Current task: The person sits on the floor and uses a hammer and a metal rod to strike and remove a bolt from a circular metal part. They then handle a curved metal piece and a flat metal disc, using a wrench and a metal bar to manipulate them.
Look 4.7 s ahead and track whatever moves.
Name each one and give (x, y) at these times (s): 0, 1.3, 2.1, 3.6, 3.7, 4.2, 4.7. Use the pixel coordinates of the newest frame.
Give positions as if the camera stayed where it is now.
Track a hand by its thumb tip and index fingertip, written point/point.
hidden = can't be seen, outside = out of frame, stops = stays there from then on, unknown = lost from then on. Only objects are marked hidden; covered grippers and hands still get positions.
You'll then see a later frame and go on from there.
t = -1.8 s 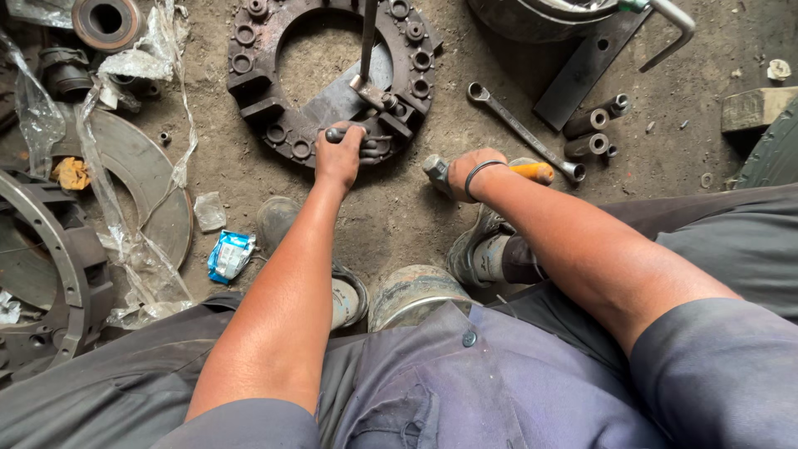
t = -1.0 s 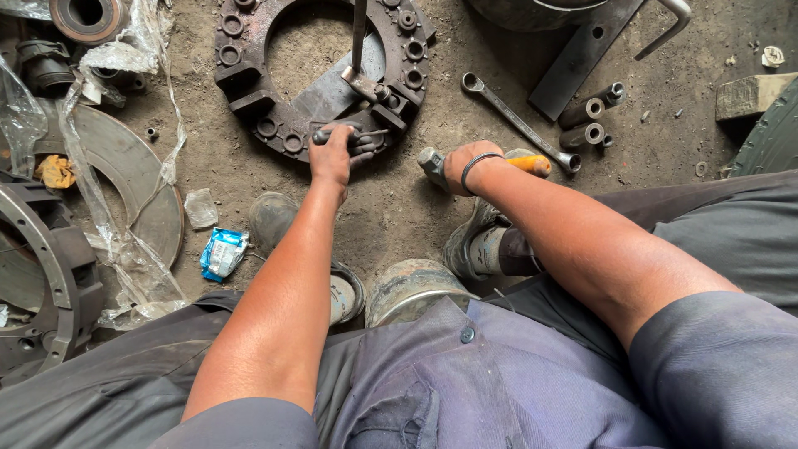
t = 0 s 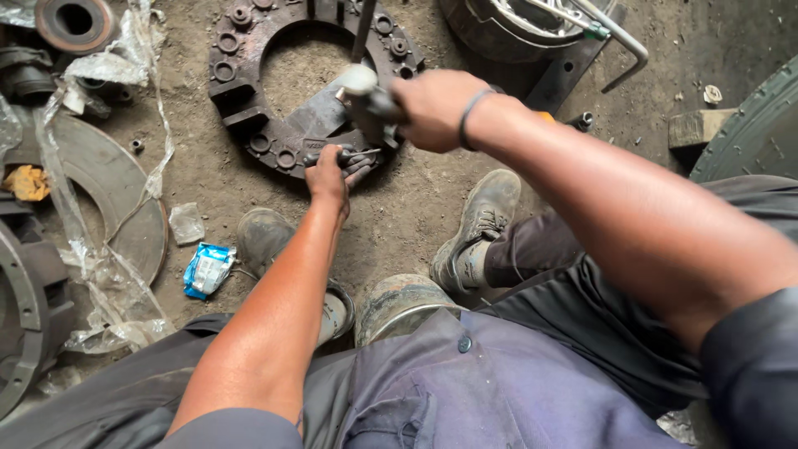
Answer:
hammer with orange handle: (418, 110) (359, 85) (444, 131) (410, 207) stops
thin metal punch rod: (342, 156) (340, 153) (359, 182) hidden hidden (373, 202) (373, 202)
left hand: (336, 145)/(346, 147) (352, 141)/(360, 145) (357, 159)/(361, 178) (375, 161)/(363, 160) (375, 159)/(362, 157) (377, 156)/(364, 154) (355, 158)/(354, 151)
right hand: (405, 128)/(401, 106) (341, 103)/(333, 81) (422, 139)/(426, 133) (389, 131)/(388, 126) (389, 130)/(389, 126) (394, 125)/(387, 119) (381, 161)/(383, 160)

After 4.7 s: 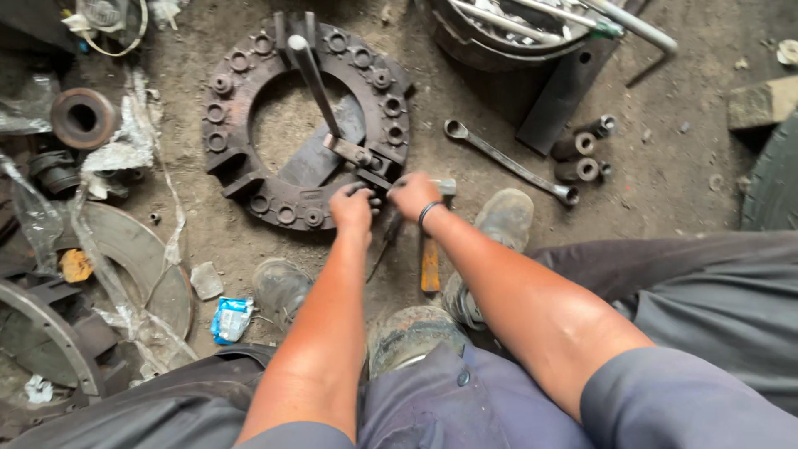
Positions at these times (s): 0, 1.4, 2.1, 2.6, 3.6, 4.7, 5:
left hand: (368, 191)/(366, 183) (369, 197)/(368, 182) (377, 188)/(372, 185) (338, 154)/(336, 158) (341, 149)/(339, 153) (346, 155)/(344, 158) (340, 153)/(336, 159)
right hand: (393, 191)/(396, 188) (388, 231)/(386, 188) (407, 155)/(406, 152) (394, 148)/(404, 152) (393, 142)/(402, 150) (398, 126)/(402, 134) (397, 125)/(402, 136)

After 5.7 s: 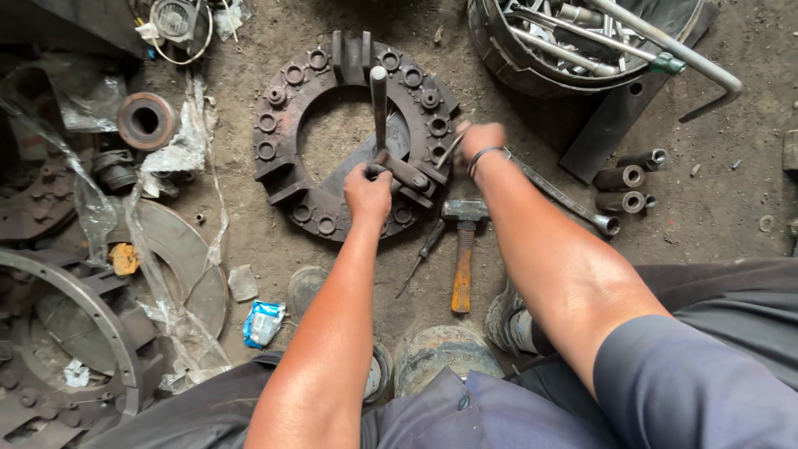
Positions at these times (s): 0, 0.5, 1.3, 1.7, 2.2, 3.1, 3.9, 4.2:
short forked metal lever: (404, 172) (398, 174) (380, 167) (385, 167) (385, 175) (388, 174) (388, 155) (395, 158)
small steel pivot pin: (449, 151) (421, 167) hidden hidden hidden hidden hidden hidden
left hand: (386, 174)/(379, 175) (399, 170)/(395, 166) (422, 186)/(418, 178) (421, 201)/(416, 192) (408, 209)/(403, 200) (409, 218)/(409, 206) (381, 165)/(365, 162) (383, 150)/(367, 138)
right hand: (453, 120)/(460, 128) (422, 137)/(424, 150) (419, 172)/(420, 182) (422, 181)/(423, 185) (424, 187)/(426, 191) (435, 195)/(432, 198) (427, 90)/(446, 75) (429, 181)/(440, 185)

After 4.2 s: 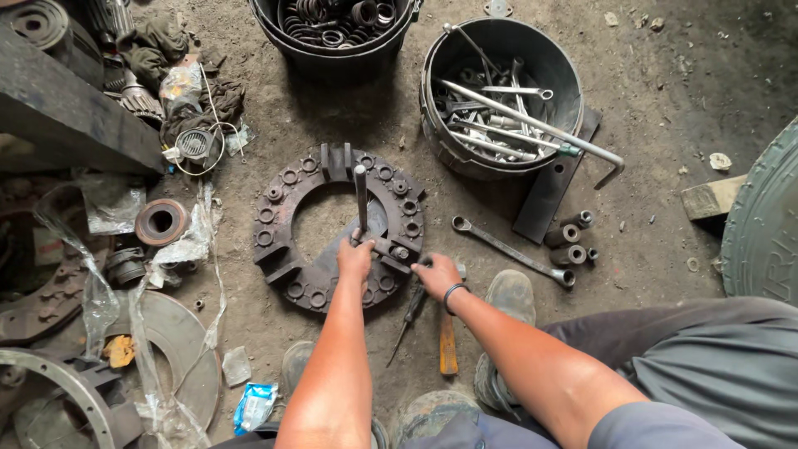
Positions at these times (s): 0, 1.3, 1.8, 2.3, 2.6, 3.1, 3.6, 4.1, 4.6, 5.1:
short forked metal lever: (383, 247) (415, 221) (454, 207) (445, 207) (440, 196) (457, 196) (442, 204) (433, 204) (426, 206) (433, 284)
left hand: (372, 241)/(357, 232) (374, 202)/(381, 212) (434, 242)/(417, 219) (424, 209)/(445, 206) (410, 192)/(440, 200) (439, 190)/(466, 204) (446, 195)/(453, 185) (429, 184)/(442, 180) (420, 190)/(433, 197) (424, 268)/(408, 280)
right hand: (414, 264)/(424, 267) (452, 213)/(443, 207) (507, 173)/(481, 180) (514, 162)/(488, 166) (502, 158)/(481, 166) (501, 167)/(489, 170) (487, 172)/(486, 178) (463, 188)/(464, 193) (458, 189)/(456, 195) (435, 264)/(433, 283)

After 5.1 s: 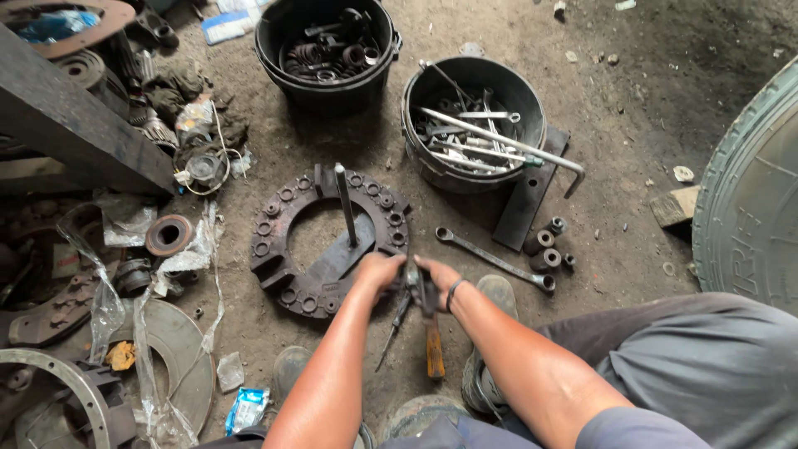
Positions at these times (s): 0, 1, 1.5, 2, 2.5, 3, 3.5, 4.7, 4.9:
left hand: (403, 258)/(390, 272) (386, 277)/(373, 259) (385, 278)/(374, 259) (382, 279)/(369, 270) (376, 279)/(366, 274) (375, 280)/(367, 271) (374, 281)/(367, 270) (302, 304)/(303, 312) (332, 298)/(334, 309)
right hand: (414, 256)/(413, 274) (395, 287)/(401, 265) (389, 286)/(387, 264) (395, 276)/(391, 262) (392, 281)/(391, 263) (402, 257)/(408, 249) (398, 254)/(408, 245) (421, 277)/(430, 271) (416, 281)/(425, 279)

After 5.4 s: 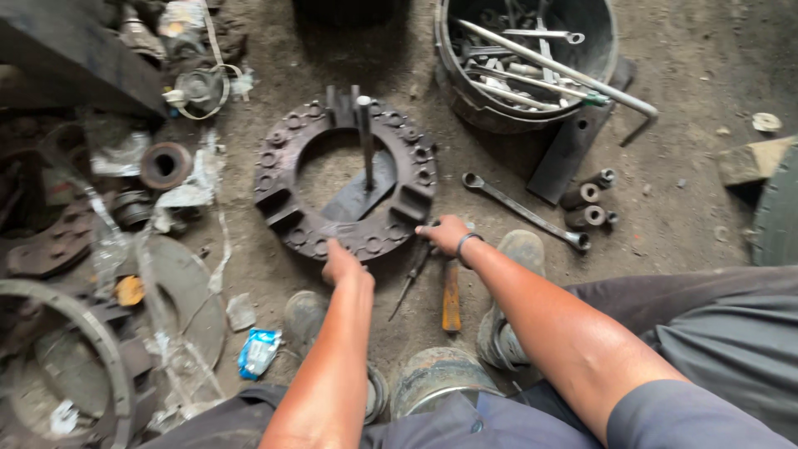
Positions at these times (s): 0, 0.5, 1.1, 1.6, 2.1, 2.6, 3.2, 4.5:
rusty ring-shaped pressure plate: (345, 175) (360, 148) (336, 103) (323, 61) (323, 54) (326, 36) (325, 42) (338, 20)
flat metal bar with upright threaded rod: (358, 195) (358, 195) (358, 195) (358, 195) (358, 195) (358, 195) (366, 166) (390, 183)
left hand: (335, 238)/(348, 248) (361, 188)/(369, 192) (312, 109)/(319, 112) (282, 33)/(289, 53) (292, 16)/(263, 60) (286, 14)/outside (301, 2)/outside outside
right hand: (417, 230)/(430, 237) (430, 156)/(434, 170) (402, 94)/(406, 102) (372, 24)/(416, 24) (369, 50)/outside (360, 46)/outside (327, 117)/(349, 93) (367, 161)/(381, 165)

